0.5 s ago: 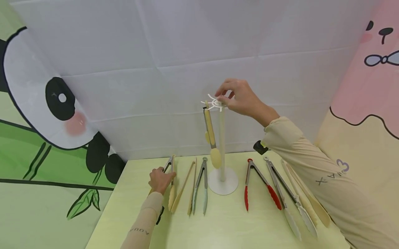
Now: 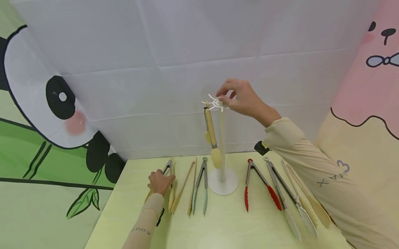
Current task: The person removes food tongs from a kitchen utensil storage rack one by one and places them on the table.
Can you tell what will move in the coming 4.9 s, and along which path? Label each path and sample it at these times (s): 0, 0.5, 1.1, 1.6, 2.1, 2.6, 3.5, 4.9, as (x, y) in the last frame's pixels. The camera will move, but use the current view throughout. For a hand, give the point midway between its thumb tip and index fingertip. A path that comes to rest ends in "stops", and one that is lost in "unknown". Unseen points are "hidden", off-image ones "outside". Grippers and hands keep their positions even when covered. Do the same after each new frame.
left hand: (163, 174) (165, 177) (165, 172) (165, 165) (171, 154) (176, 147) (186, 136) (207, 129)

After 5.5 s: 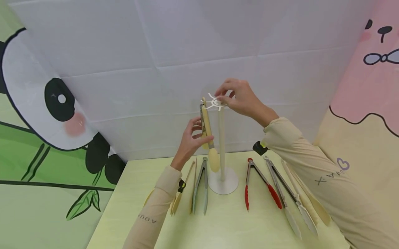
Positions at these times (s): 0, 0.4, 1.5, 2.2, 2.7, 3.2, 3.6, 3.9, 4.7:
yellow-handled silicone tongs: (208, 134) (201, 134) (178, 140) (162, 149) (150, 161) (141, 170) (135, 178) (133, 184) (133, 193)
left hand: (202, 127) (196, 127) (173, 131) (157, 140) (145, 148) (135, 157) (130, 165) (128, 171) (130, 182)

